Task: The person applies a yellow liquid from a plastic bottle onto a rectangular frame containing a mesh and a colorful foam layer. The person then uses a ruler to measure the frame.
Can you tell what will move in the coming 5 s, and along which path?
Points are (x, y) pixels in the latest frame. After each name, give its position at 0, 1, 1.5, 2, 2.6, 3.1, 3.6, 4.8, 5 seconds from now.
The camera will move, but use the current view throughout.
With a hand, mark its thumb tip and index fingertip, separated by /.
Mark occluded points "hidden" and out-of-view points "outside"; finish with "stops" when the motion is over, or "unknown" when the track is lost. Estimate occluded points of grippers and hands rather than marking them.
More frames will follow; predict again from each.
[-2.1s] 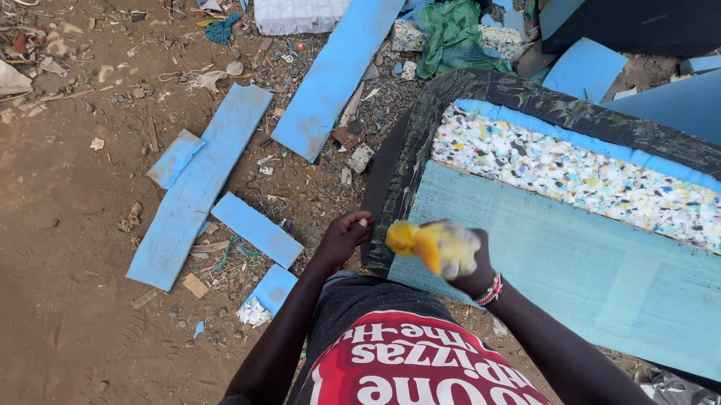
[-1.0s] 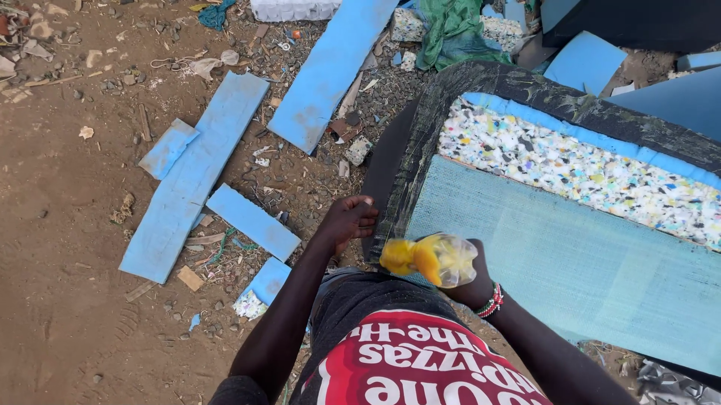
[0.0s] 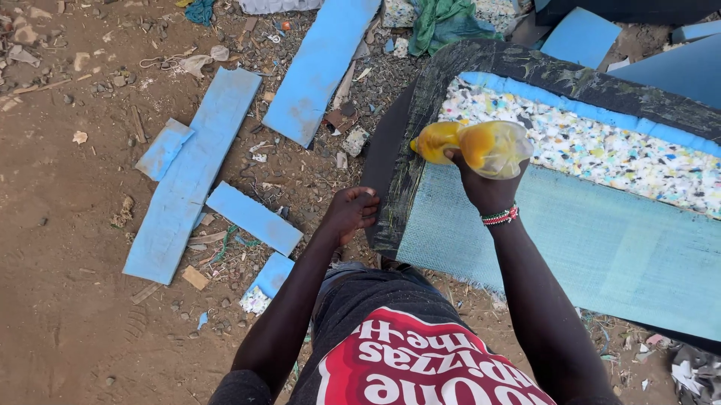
clear plastic bottle of yellow glue: (471, 146) (583, 160) (527, 135) (559, 128) (527, 163) (668, 109) (603, 57) (559, 21) (569, 9)
left hand: (374, 192)/(375, 192) (368, 195)/(368, 193) (365, 197)/(364, 195) (365, 193)/(365, 193) (366, 198)/(366, 197) (357, 197)/(356, 196) (495, 154)/(483, 162) stops
right hand: (448, 158)/(481, 139) (563, 150)/(600, 139) (524, 128)/(534, 121) (539, 123)/(570, 114) (501, 176)/(528, 155) (637, 118)/(666, 102) (570, 67)/(605, 52) (537, 29)/(561, 15) (555, 15)/(573, 4)

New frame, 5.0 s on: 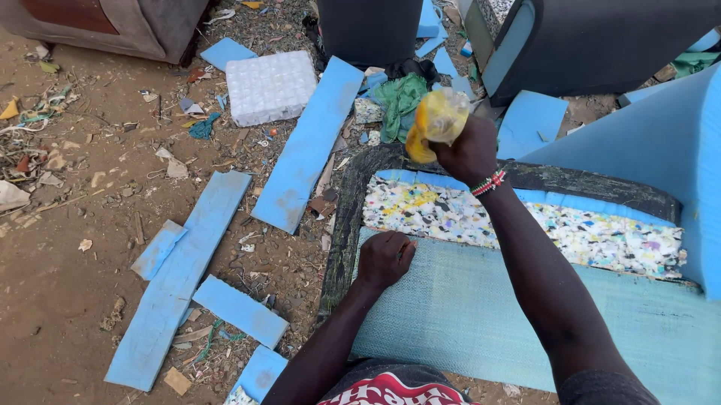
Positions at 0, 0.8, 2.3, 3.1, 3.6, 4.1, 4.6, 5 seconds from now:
clear plastic bottle of yellow glue: (435, 124) (454, 123) (502, 224) (523, 207) (540, 268) (566, 204) outside (698, 174)
left hand: (418, 240)/(405, 251) (417, 239)/(405, 250) (413, 238)/(405, 250) (412, 238)/(407, 249) (507, 274)/(525, 221) (582, 228)/(577, 205) outside/(714, 175) (690, 189)/(687, 167)
right hand: (426, 129)/(437, 120) (439, 131)/(461, 114) (503, 229)/(506, 220) (509, 205)/(522, 203) (522, 271)/(547, 253) (668, 350)/(695, 361) (660, 341)/(680, 352) (666, 343)/(677, 350)

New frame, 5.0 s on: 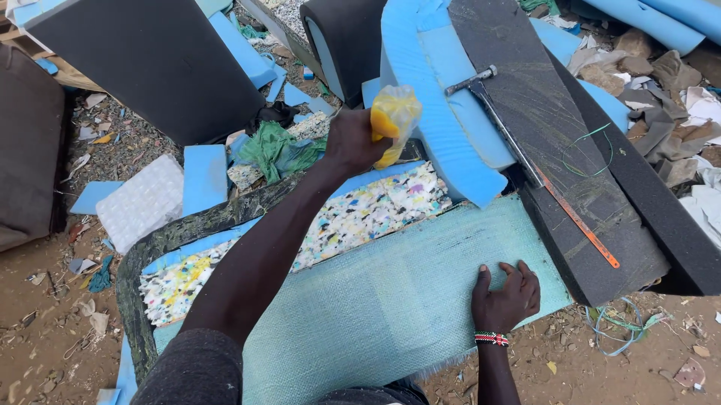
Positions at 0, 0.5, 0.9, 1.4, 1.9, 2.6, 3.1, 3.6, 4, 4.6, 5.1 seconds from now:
clear plastic bottle of yellow glue: (393, 121) (388, 123) (407, 118) (410, 98) (419, 118) (442, 277) (481, 193) (382, 209) (375, 217) (353, 234) (265, 299)
left hand: (394, 138)/(386, 119) (388, 142)/(376, 122) (412, 136)/(400, 113) (414, 111)/(402, 94) (420, 133)/(412, 113) (382, 304)/(384, 266) (259, 362)/(251, 344) (203, 395)/(194, 380) outside/(135, 403) (164, 389)/(158, 373) (240, 358)/(208, 319)
right hand: (486, 268)/(501, 268) (487, 269)/(500, 269) (487, 271)/(500, 271) (487, 271)/(500, 271) (486, 271)/(498, 272) (460, 270)/(487, 244) (455, 198)/(488, 179) (363, 220)/(382, 200) (361, 224)/(373, 231) (355, 237)/(352, 212) (247, 326)/(268, 286)

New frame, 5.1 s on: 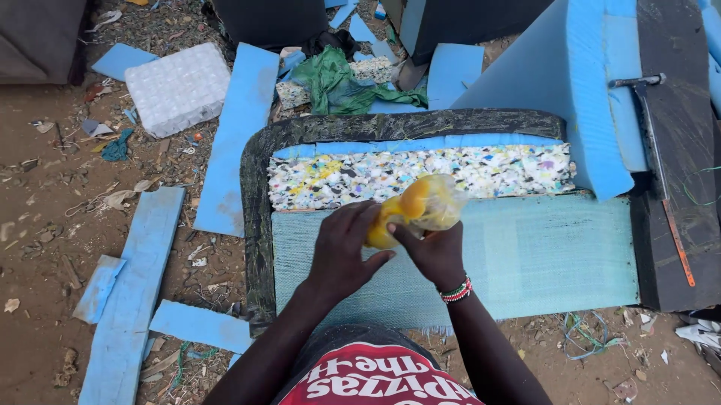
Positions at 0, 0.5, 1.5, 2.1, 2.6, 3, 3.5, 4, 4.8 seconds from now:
clear plastic bottle of yellow glue: (412, 210) (431, 226) (410, 127) (354, 119) (345, 126) (407, 125) (513, 127) (566, 124) (625, 153)
left hand: (394, 253)/(381, 209) (365, 232)/(353, 200) (345, 221)/(339, 225) (344, 223)/(337, 230) stops
right hand: (392, 229)/(413, 200) (410, 268)/(412, 210) (395, 144)/(417, 123) (346, 134)/(362, 117) (339, 139)/(350, 127) (401, 134)/(414, 127) (491, 137)/(522, 124) (546, 133)/(576, 122) (605, 161)/(640, 150)

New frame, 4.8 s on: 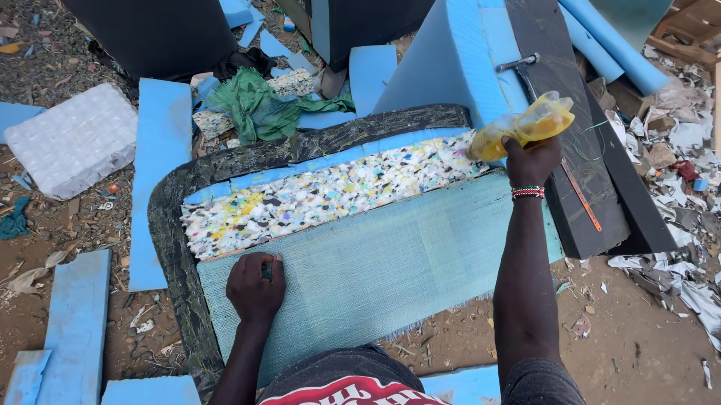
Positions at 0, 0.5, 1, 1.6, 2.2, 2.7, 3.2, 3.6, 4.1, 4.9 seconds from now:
clear plastic bottle of yellow glue: (520, 128) (521, 143) (540, 166) (556, 183) (529, 183) (509, 160) (481, 149) (467, 142) (442, 141) (305, 190)
left hand: (274, 254)/(270, 262) (275, 252)/(271, 260) (277, 256)/(273, 260) (276, 256)/(272, 260) (277, 257)/(272, 261) (275, 255)/(272, 261) (277, 254)/(273, 262) (276, 256)/(273, 263) (276, 257)/(272, 264) (316, 211)/(302, 184)
right hand: (506, 138)/(531, 123) (515, 146)/(531, 126) (531, 176)/(547, 161) (541, 185)/(571, 175) (516, 188)/(536, 176) (495, 157)/(521, 150) (467, 149)/(492, 138) (454, 143)/(478, 131) (433, 142)/(452, 133) (355, 225)/(366, 185)

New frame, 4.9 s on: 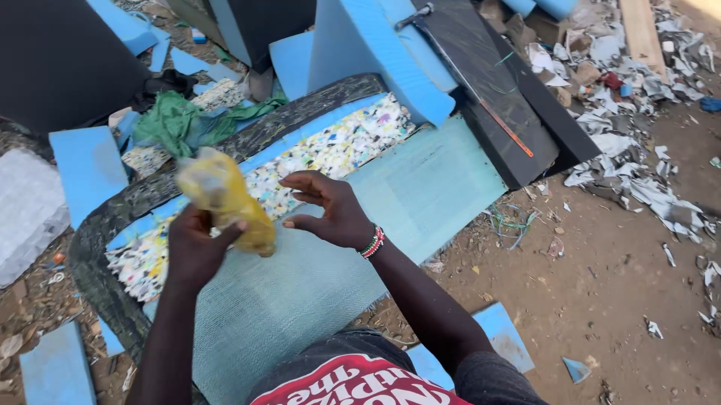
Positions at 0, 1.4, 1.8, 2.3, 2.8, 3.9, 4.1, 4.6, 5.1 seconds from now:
clear plastic bottle of yellow glue: (228, 200) (258, 107) (204, 132) (113, 185) (87, 227) (308, 164) (285, 165) (315, 146) (279, 176)
left hand: (246, 218)/(222, 195) (270, 127)/(258, 117) (209, 156)/(194, 136) (137, 201)/(115, 202) (113, 237)/(96, 246) outside (151, 402)/(128, 397) outside/(124, 403) (159, 390)/(142, 379)
right hand: (284, 220)/(284, 177) (414, 243)/(419, 242) (413, 237)/(413, 249) (413, 229)/(415, 248) (407, 228)/(410, 246) (312, 176)/(314, 117) (289, 176)/(293, 125) (320, 157)/(314, 115) (278, 190)/(290, 167)

